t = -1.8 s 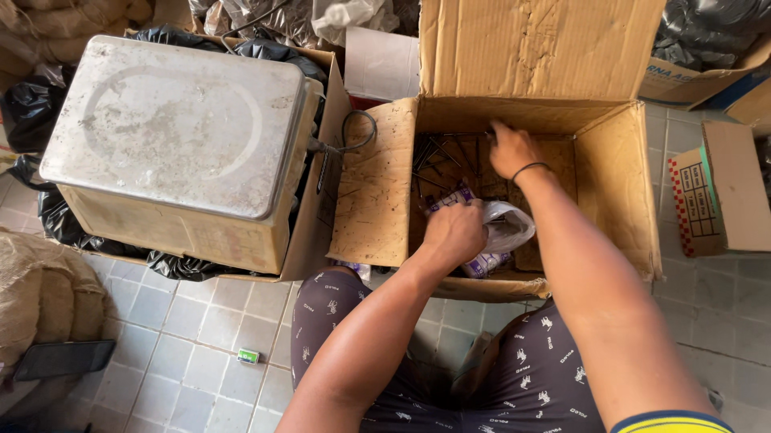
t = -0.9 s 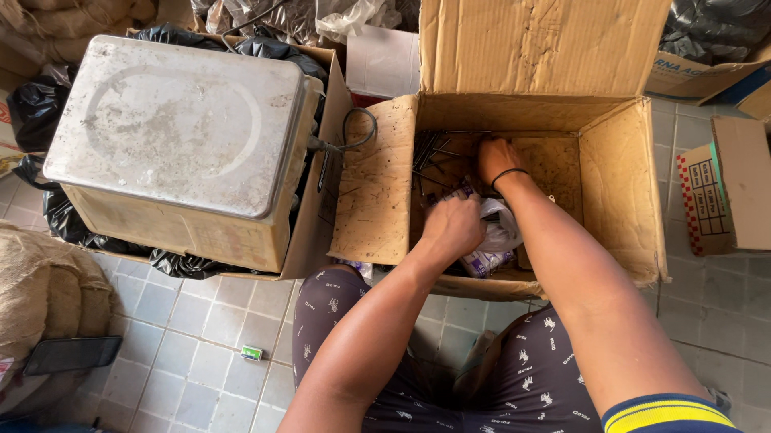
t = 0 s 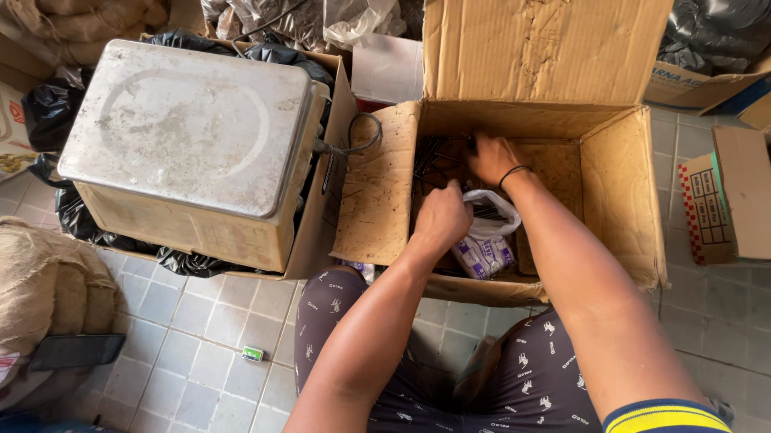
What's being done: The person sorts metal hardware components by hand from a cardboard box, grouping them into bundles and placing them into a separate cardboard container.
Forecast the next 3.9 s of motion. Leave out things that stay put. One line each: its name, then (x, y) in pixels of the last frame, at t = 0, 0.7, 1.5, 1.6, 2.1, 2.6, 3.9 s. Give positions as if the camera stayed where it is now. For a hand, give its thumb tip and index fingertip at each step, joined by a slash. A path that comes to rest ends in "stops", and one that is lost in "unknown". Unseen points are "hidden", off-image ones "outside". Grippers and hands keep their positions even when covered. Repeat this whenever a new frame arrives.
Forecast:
small translucent plastic bag: (490, 215) (482, 218) (482, 217) (482, 215) (487, 217) (483, 234) (483, 234)
bundle of dark metal nails: (458, 149) (443, 154) (447, 152) (452, 144) (476, 140) (497, 150) (469, 172)
left hand: (467, 207)/(455, 195) (467, 211)/(458, 207) (463, 210)/(456, 205) (463, 209)/(457, 205) (470, 210)/(457, 204) (458, 135)/(477, 142) (428, 144)/(458, 150)
right hand: (466, 161)/(471, 146) (447, 168)/(437, 164) (444, 152)/(443, 146) (441, 141)/(449, 135) (458, 136)/(466, 150) (485, 135)/(485, 154) (516, 138)/(457, 158)

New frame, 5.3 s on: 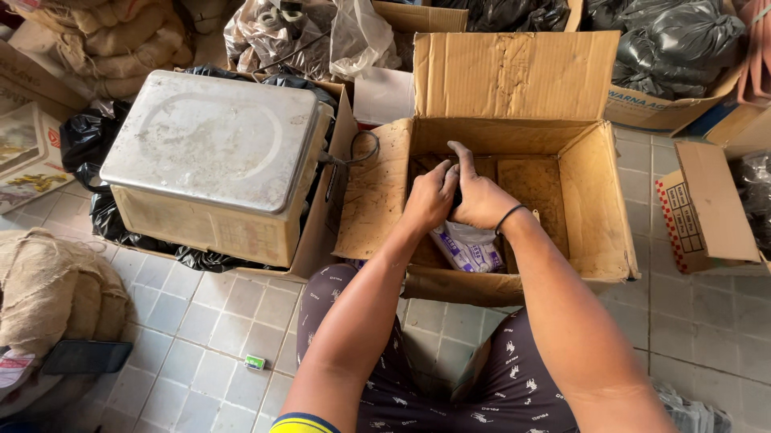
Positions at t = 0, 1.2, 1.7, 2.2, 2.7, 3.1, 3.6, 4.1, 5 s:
bundle of dark metal nails: (455, 186) (452, 179) (464, 176) (454, 179) (466, 183) (458, 184) (465, 170) (467, 174) (465, 181)
left hand: (460, 170)/(459, 165) (443, 165)/(451, 175) (461, 166)/(462, 181) (447, 167)/(447, 172) (465, 176)/(469, 199) (446, 169)/(455, 200) (459, 163)/(450, 187) (462, 162)/(456, 190) (466, 162)/(464, 196)
right hand: (454, 219)/(450, 155) (463, 155)/(464, 171) (461, 164)/(474, 165) (452, 161)/(464, 168) (465, 161)/(472, 165) (459, 157)/(460, 166) (446, 168)/(462, 155) (460, 156)/(466, 151) (447, 191)/(457, 190)

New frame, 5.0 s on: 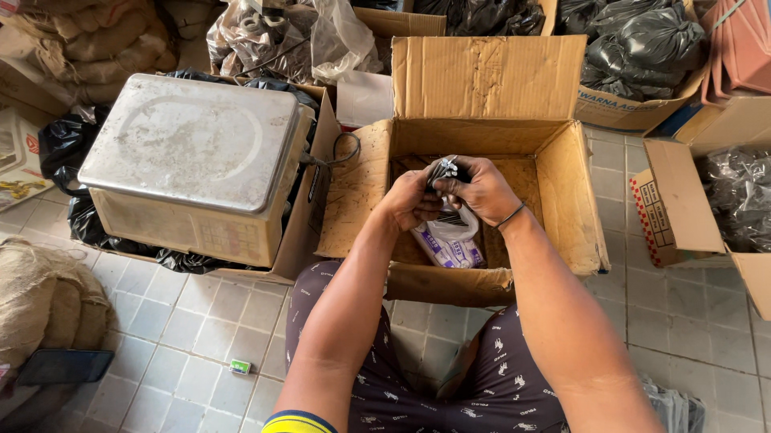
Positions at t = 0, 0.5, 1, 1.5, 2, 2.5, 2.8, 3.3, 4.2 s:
small translucent plastic bag: (454, 223) (451, 221) (451, 221) (447, 216) (458, 211) (486, 214) stops
bundle of dark metal nails: (446, 178) (457, 187) (450, 202) (446, 207) hidden hidden hidden hidden hidden
left hand: (447, 160)/(445, 193) (444, 184)/(422, 175) (444, 216)/(434, 211) (449, 210)/(439, 212) (452, 203)/(440, 208) (470, 210)/(463, 216) (418, 158)/(413, 155) (406, 171)/(408, 173) (406, 167)/(409, 170)
right hand: (428, 187)/(438, 187) (440, 189)/(446, 190) (441, 210)/(440, 194) (461, 220)/(458, 223) (469, 217)/(471, 216) (507, 214)/(505, 206) (434, 199)/(433, 187) (405, 224)/(406, 227) (396, 221)/(403, 226)

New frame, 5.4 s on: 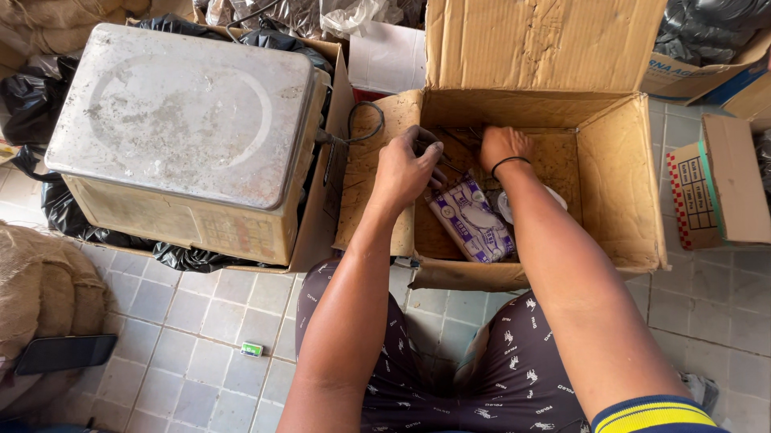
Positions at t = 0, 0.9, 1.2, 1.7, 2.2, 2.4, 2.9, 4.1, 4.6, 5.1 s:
bundle of dark metal nails: (479, 142) (479, 139) (466, 134) (441, 152) (434, 153) (431, 154) (433, 150) (462, 133) (518, 133) (484, 161)
left hand: (442, 156)/(443, 157) (440, 150)/(441, 152) (427, 142)/(430, 147) (415, 135)/(420, 144) (419, 134)/(423, 140) (423, 134)/(424, 141) (424, 135)/(426, 142) (430, 138)/(429, 142) (455, 135)/(470, 148) (434, 130)/(462, 142)
right hand: (489, 144)/(492, 152) (485, 146)/(488, 150) (469, 142)/(470, 133) (425, 175)/(446, 143) (429, 162)/(430, 141) (425, 165)/(432, 146) (425, 157)/(439, 146) (444, 133)/(457, 134) (510, 110)/(500, 135) (476, 151)/(474, 171)

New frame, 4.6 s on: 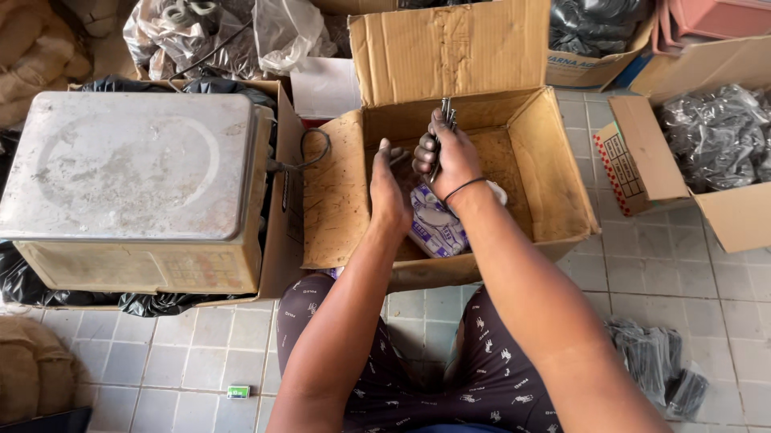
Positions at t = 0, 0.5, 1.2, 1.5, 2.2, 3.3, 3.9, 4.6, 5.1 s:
bundle of dark metal nails: (442, 135) (415, 163) (419, 180) (420, 182) (404, 173) (420, 168) (419, 173) (426, 161) (420, 156)
left hand: (389, 145)/(406, 155) (371, 144)/(401, 151) (423, 152)/(419, 166) (418, 151)/(416, 162) (381, 151)/(391, 169) (411, 151)/(418, 173) (414, 162)/(413, 185) (413, 147)/(413, 177) (415, 153)/(417, 185)
right hand: (433, 116)/(430, 139) (411, 157)/(414, 174) (409, 194)/(423, 190) (416, 197)/(429, 200) (420, 146)/(413, 166) (412, 172)/(417, 169) (414, 187)/(419, 175) (414, 159)/(418, 157) (409, 166)/(413, 159)

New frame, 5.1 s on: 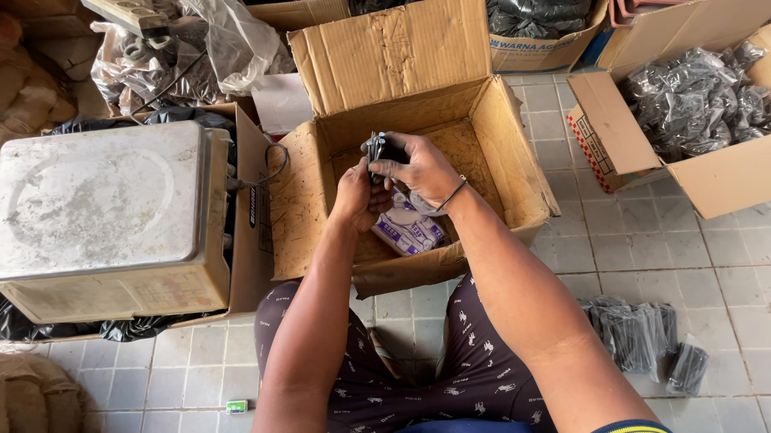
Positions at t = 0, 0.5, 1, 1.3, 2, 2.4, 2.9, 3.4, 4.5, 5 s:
small translucent plastic bag: (428, 202) (428, 202) (428, 202) (428, 202) (433, 201) (431, 202) (424, 197) (424, 203) (411, 195) (384, 166)
bundle of dark metal nails: (378, 156) (384, 170) (381, 161) (380, 163) (434, 179) (436, 175) (432, 185) hidden hidden hidden
small metal stapler: (465, 190) (465, 190) (465, 190) (465, 190) (465, 190) (465, 190) (465, 190) (465, 190) (465, 190) (441, 159)
left hand: (376, 154)/(381, 184) (382, 157)/(385, 189) (374, 151)/(378, 187) (374, 148)/(381, 183) (423, 200)/(412, 205) (434, 197)/(418, 193) (422, 183)/(409, 177) (430, 182)/(419, 177) (406, 174)/(410, 176) (390, 154)/(399, 159)
right hand: (365, 168)/(370, 160) (381, 127)/(368, 147) (363, 182)/(373, 174) (363, 166)/(373, 172) (418, 184)/(424, 177) (422, 178)/(427, 161) (437, 197)/(435, 188) (442, 199)/(442, 203) (441, 152)/(459, 162) (455, 179)/(460, 177)

